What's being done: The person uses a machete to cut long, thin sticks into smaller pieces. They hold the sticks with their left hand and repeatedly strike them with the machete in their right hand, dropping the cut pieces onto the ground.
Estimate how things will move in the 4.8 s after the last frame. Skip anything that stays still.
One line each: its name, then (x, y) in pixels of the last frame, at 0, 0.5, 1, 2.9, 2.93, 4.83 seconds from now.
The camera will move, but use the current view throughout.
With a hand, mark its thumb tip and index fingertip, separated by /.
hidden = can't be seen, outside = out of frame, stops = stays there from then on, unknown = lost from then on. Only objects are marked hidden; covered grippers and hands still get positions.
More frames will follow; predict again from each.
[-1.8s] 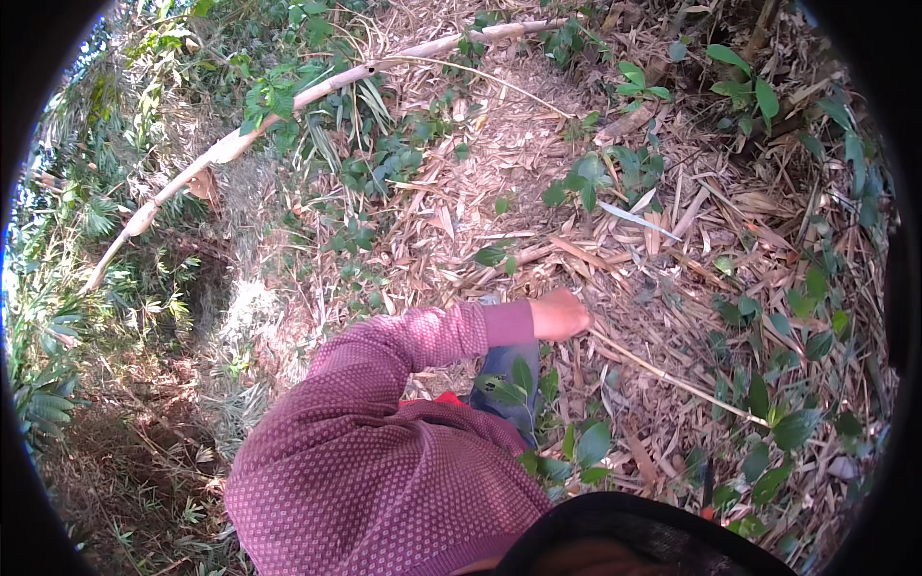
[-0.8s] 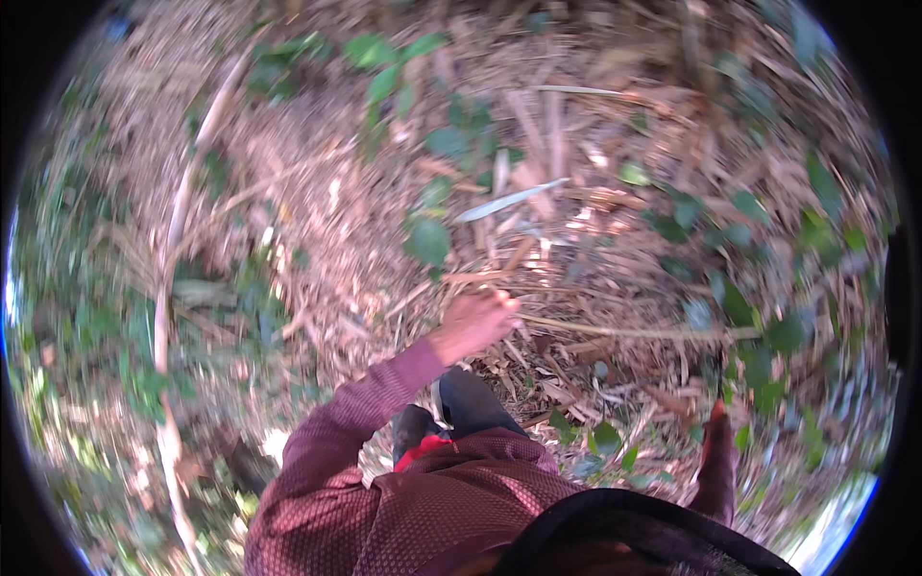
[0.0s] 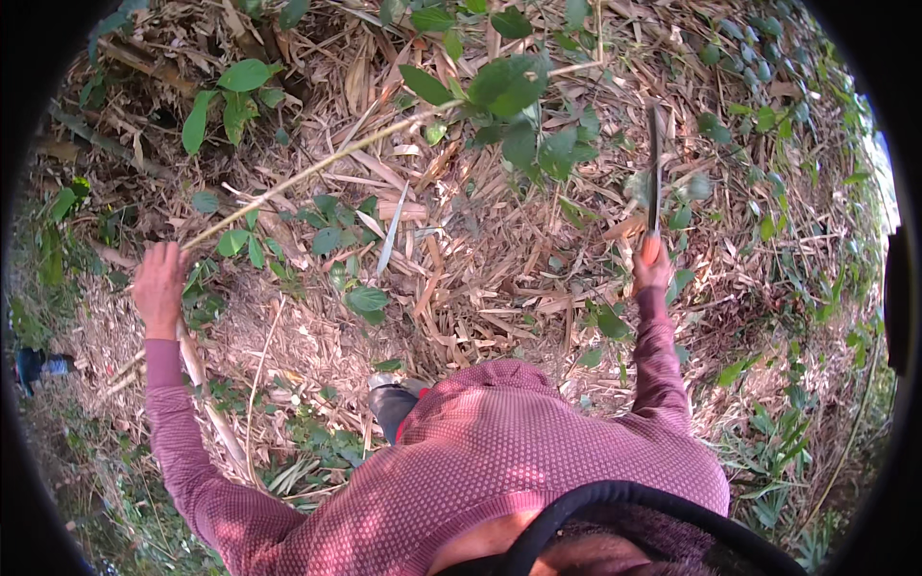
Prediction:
machete with orange handle: (654, 187) (626, 171) (514, 112) (558, 119) (556, 114) (182, 257)
long thin stick: (353, 148) (306, 155) (370, 157) (426, 221) (426, 219) (306, 340)
left hand: (184, 251)/(170, 255) (128, 262)/(118, 264) (212, 227)/(191, 225) (408, 390)/(405, 385) (407, 381)/(402, 375) (224, 330)/(230, 301)
right hand: (636, 249)/(647, 236) (630, 213)/(643, 204) (525, 191)/(539, 162) (520, 150)/(540, 141) (516, 148)/(539, 137) (290, 335)/(260, 299)

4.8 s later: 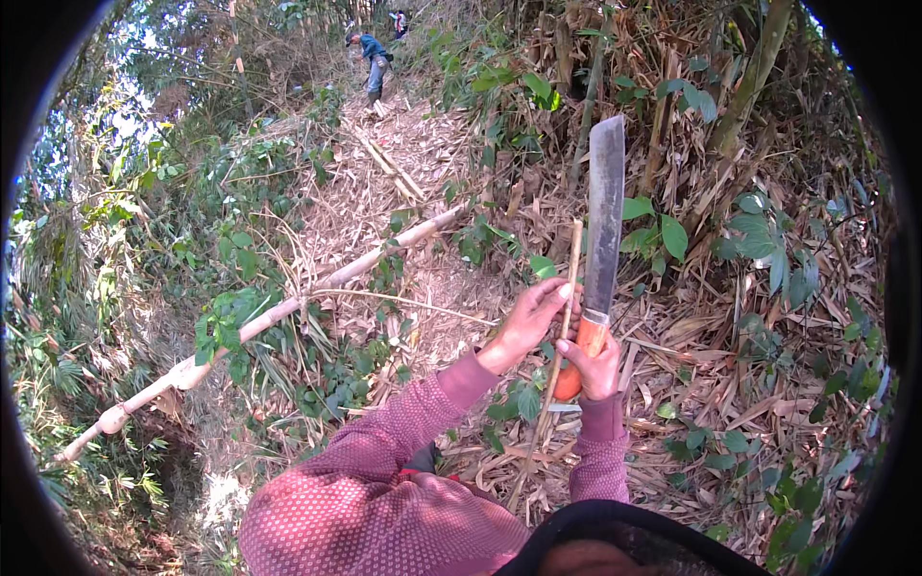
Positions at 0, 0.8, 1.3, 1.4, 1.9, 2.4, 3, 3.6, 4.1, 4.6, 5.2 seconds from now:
machete with orange handle: (601, 252) (596, 315) (525, 440) (506, 473) (495, 394) (443, 293) (477, 276) (503, 281) (523, 238) (498, 165) (436, 211)
long thin stick: (558, 360) (417, 266) (308, 124) (276, 131) (349, 361) (327, 359) (365, 319) (381, 322) (440, 266) (270, 218) (256, 126)
curved thin bamboo branch: (403, 301) (403, 301) (403, 301) (403, 301) (403, 301) (403, 301) (403, 301) (395, 310) (415, 268) (246, 224) (222, 135)
thick bamboo piece with twigs: hidden hidden hidden hidden (306, 312) (306, 312) (306, 312) (306, 312) (306, 312) (324, 299) (322, 194)
left hand: (568, 295)/(579, 296) (310, 229)/(337, 231) (348, 152)/(351, 150) (304, 144)/(325, 146) (352, 367)/(348, 373) (332, 357)/(332, 363) (423, 301)/(423, 302) (430, 320)/(432, 315) (422, 269)/(422, 267) (252, 172)/(242, 175) (229, 98)/(235, 111)
right hand: (559, 347)/(573, 318) (575, 354)/(589, 340) (520, 440)/(527, 437) (509, 494)/(514, 493) (499, 429)/(502, 426) (458, 316)/(459, 315) (485, 300)/(489, 299) (507, 302)/(511, 301) (513, 272)/(518, 270) (477, 209)/(481, 204) (446, 248)/(448, 245)

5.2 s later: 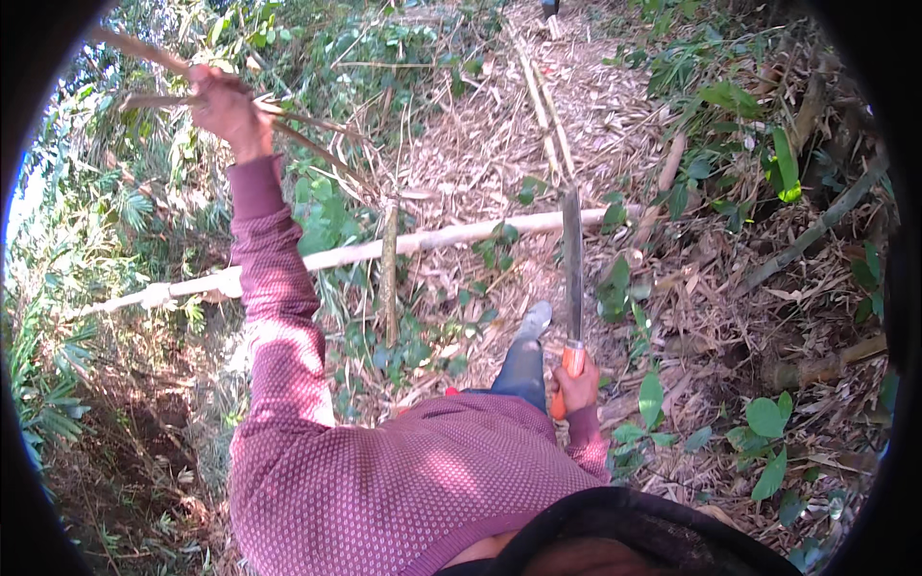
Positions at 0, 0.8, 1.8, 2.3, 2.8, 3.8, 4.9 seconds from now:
machete with orange handle: (573, 295) (479, 261) (451, 244) (465, 266) (450, 230) (405, 267) (425, 337)
long thin stick: (271, 111) (293, 278) (299, 232) (379, 229) (348, 298) (399, 424) (338, 514)
curved thin bamboo branch: (238, 96) (265, 288) (275, 238) (366, 220) (313, 324) (389, 405) (305, 513)
thick bamboo piece with twigs: (389, 271) (452, 264) stops
left hand: (198, 73)/(226, 84) (282, 270)/(296, 266) (297, 222)/(314, 224) (338, 199)/(340, 202) (300, 322)/(315, 311) (391, 399)/(390, 409) (325, 513)/(337, 507)
right hand: (556, 366)/(562, 356) (508, 299)/(506, 286) (465, 262)/(473, 258) (479, 280)/(483, 270) (477, 251)/(477, 248) (437, 280)/(432, 271) (451, 336)/(455, 330)

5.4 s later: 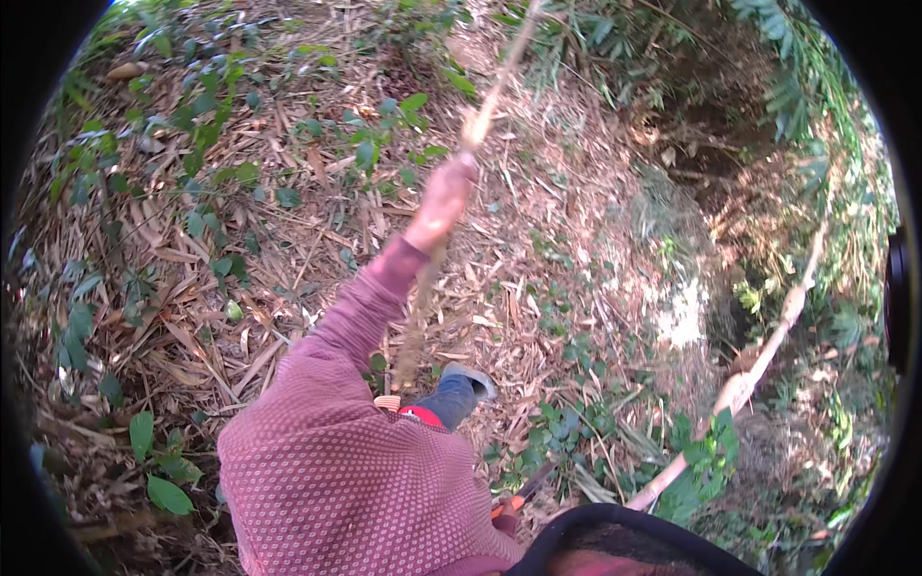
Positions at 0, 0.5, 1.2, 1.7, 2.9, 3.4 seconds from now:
machete with orange handle: (529, 488) (502, 551) (328, 560) outside outside outside
thick bamboo piece with twigs: outside outside outside outside outside (827, 513)
left hand: (468, 159)/(474, 177) (573, 252)/(584, 242) (462, 549)/(465, 539) (507, 549)/(507, 544) (615, 560)/(645, 558) unknown
right hand: (519, 484)/(516, 489) (459, 545)/(460, 546) (309, 533)/(308, 534) (370, 544)/(368, 548) (463, 542)/(464, 546) (469, 559)/(471, 566)

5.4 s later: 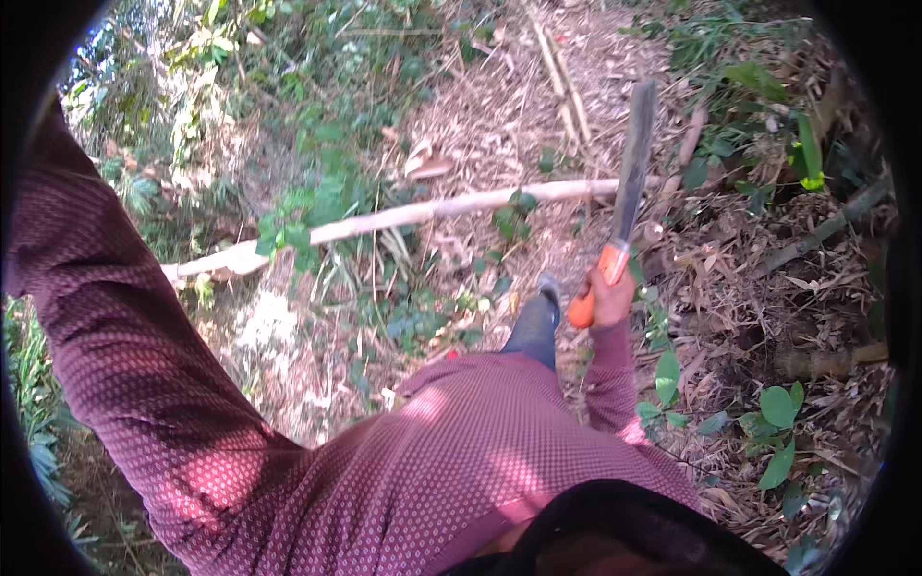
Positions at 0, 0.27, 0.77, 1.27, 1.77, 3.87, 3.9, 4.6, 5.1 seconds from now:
machete with orange handle: (625, 209) (617, 226) (569, 222) (505, 159) (518, 121) (450, 215) (450, 212) outside (488, 245)
thick bamboo piece with twigs: hidden hidden (262, 111) (280, 161) (300, 124) (329, 198) (330, 196) (311, 147) (240, 171)
right hand: (590, 261)/(597, 256) (576, 287)/(581, 283) (544, 309)/(550, 301) (496, 257)/(504, 240) (508, 196)/(511, 175) (476, 277)/(482, 263) (475, 275)/(481, 261) (498, 47)/(506, 24) (487, 293)/(491, 288)

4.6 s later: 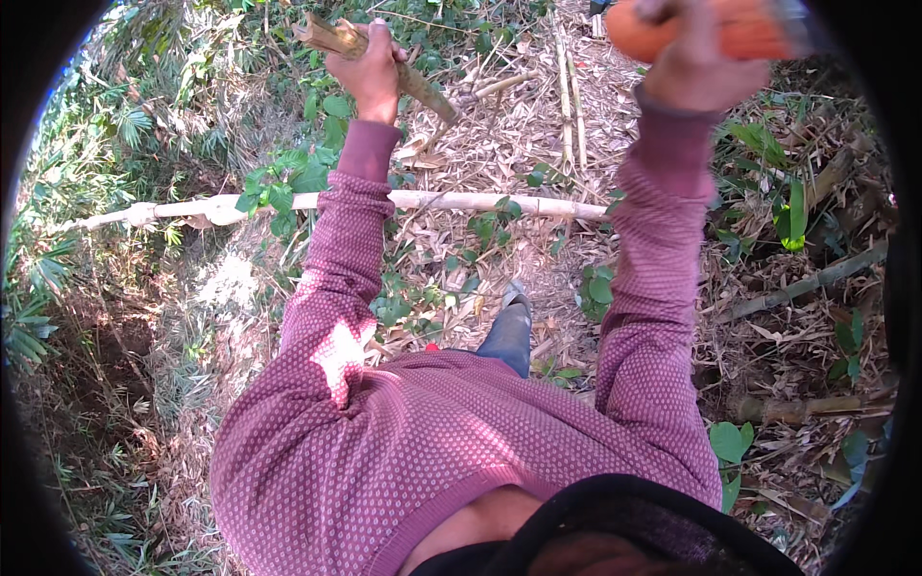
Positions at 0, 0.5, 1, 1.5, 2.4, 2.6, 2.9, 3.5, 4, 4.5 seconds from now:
machete with orange handle: (771, 29) (498, 220) (517, 118) (484, 103) (438, 145) outside (417, 200) (574, 24) (444, 173) (560, 36)
thick bamboo piece with twigs: (383, 66) (296, 69) (297, 122) (297, 133) (297, 154) (300, 147) (314, 142) (307, 160) (287, 164) (290, 192)
left hand: (379, 22)/(375, 30) (255, 34)/(261, 37) (263, 88)/(265, 91) (287, 103)/(286, 111) (289, 127)/(287, 134) (291, 117)/(292, 125) (307, 102)/(305, 108) (318, 139)/(309, 149) (293, 131)/(284, 141) (287, 163)/(279, 172)
right hand: (615, 40)/(621, 26) (487, 266)/(491, 262) (488, 184)/(493, 174) (475, 180)/(478, 171) (447, 204)/(450, 198) outside (432, 229)/(436, 221) (492, 68)/(496, 47) (450, 225)/(452, 218) (502, 74)/(507, 62)

